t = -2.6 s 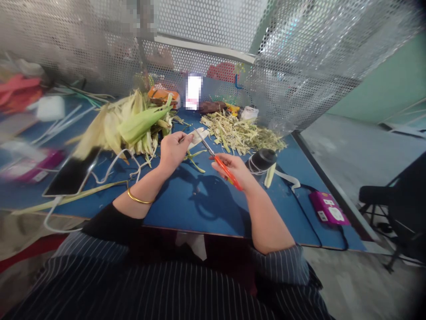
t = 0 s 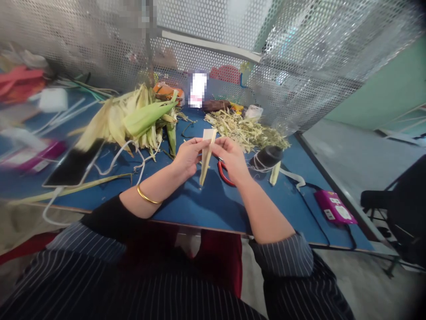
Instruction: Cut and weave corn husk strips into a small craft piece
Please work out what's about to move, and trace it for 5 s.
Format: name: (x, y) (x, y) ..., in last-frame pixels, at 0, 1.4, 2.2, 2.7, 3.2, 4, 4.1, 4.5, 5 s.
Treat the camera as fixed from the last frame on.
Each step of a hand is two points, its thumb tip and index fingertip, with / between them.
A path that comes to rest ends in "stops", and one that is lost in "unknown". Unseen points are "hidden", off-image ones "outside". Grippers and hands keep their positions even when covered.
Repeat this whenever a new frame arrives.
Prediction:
pale corn husk strip: (207, 155) (213, 160) (211, 157) (202, 145) (203, 153) (228, 148) (224, 148) (220, 144) (218, 130)
narrow pale corn husk strip: hidden hidden hidden (248, 135) (303, 147) (291, 178) stops
left hand: (212, 141)/(206, 145) (214, 144)/(216, 148) (215, 142)/(215, 148) (205, 138)/(201, 144) (212, 141)/(205, 146) (219, 150)/(215, 157) (217, 144)/(211, 152) (208, 133)/(197, 140) (200, 122)/(204, 137)
right hand: (211, 148)/(213, 146) (214, 148)/(216, 150) (215, 146)/(216, 149) (248, 132)/(242, 140) (305, 143)/(299, 149) (238, 143)/(238, 142) (236, 147)/(235, 143) (238, 149)/(239, 151) (233, 145)/(234, 147)

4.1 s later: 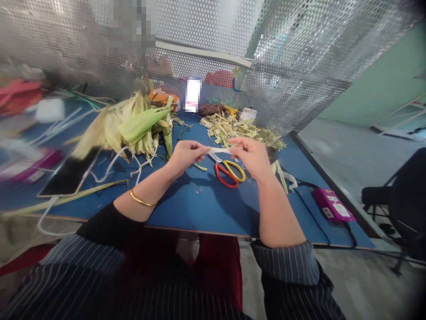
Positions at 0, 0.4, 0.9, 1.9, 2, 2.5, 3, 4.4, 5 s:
pale corn husk strip: (219, 151) (215, 147) (212, 134) (210, 138) (208, 136) (204, 136) (207, 136) (207, 128) (212, 125)
left hand: (212, 147)/(206, 155) (202, 137)/(192, 144) (194, 126)/(199, 141) (214, 147)/(207, 156) (215, 148)/(207, 157) (211, 147)/(204, 153) (212, 151)/(207, 154) (218, 152)/(213, 154) (217, 153)/(211, 152)
right hand: (231, 149)/(229, 145) (232, 152)/(234, 153) (228, 147)/(229, 149) (213, 157)/(214, 149) (213, 156)/(214, 149) (216, 154)/(216, 147) (212, 157)/(209, 157) (215, 153)/(217, 149) (214, 153)/(219, 148)

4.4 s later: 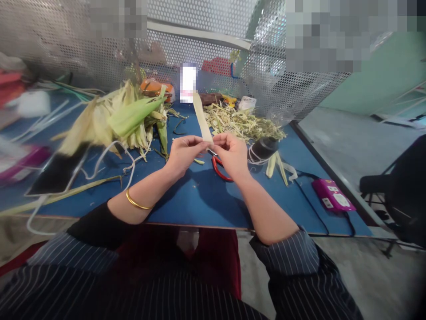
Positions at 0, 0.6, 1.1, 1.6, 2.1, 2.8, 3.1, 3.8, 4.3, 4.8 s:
pale corn husk strip: (202, 118) (207, 115) (207, 119) (205, 124) (204, 125) (216, 114) (212, 115) (203, 115) (204, 123) (206, 130)
right hand: (211, 146)/(213, 141) (210, 146)/(215, 140) (210, 146)/(217, 141) (211, 146)/(207, 148) (212, 145)/(212, 148) (214, 146)/(218, 138) (213, 145)/(218, 141) (215, 144)/(213, 144) (212, 145)/(208, 142) (211, 145)/(209, 147)

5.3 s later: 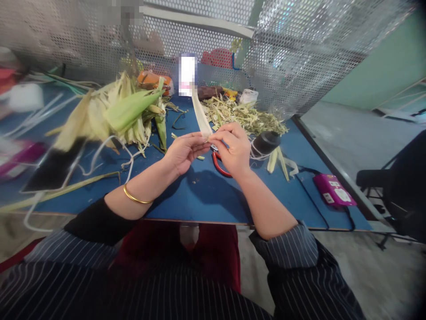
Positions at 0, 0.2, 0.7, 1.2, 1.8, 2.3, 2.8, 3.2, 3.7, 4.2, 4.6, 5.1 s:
pale corn husk strip: (201, 115) (211, 111) (219, 120) (204, 110) (202, 113) (202, 113) (209, 110) (210, 111) (204, 112) (207, 110) (208, 113) (208, 120)
right hand: (214, 139)/(211, 141) (215, 138)/(213, 142) (215, 138)/(216, 140) (214, 139)/(215, 138) (211, 141)/(210, 140) (213, 138)/(212, 142) (215, 137)/(217, 139) (215, 138)/(216, 138) (212, 140)/(209, 138) (213, 138)/(212, 140) (213, 138)/(214, 139) (214, 137)/(220, 129)

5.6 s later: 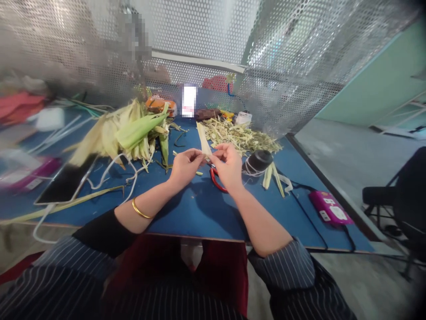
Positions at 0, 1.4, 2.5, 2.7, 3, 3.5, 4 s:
right hand: (210, 156)/(216, 149) (211, 156)/(208, 158) (210, 156)/(212, 158) (222, 149)/(223, 151) (226, 149)/(226, 143) (209, 159)/(208, 154) (208, 158)/(206, 158)

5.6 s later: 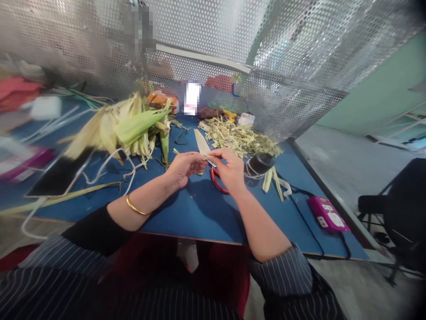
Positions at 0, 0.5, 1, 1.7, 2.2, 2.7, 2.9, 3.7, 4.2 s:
pale corn husk strip: (202, 144) (209, 147) (210, 153) (203, 146) (208, 147) (210, 152) (210, 154) (204, 148) (209, 151)

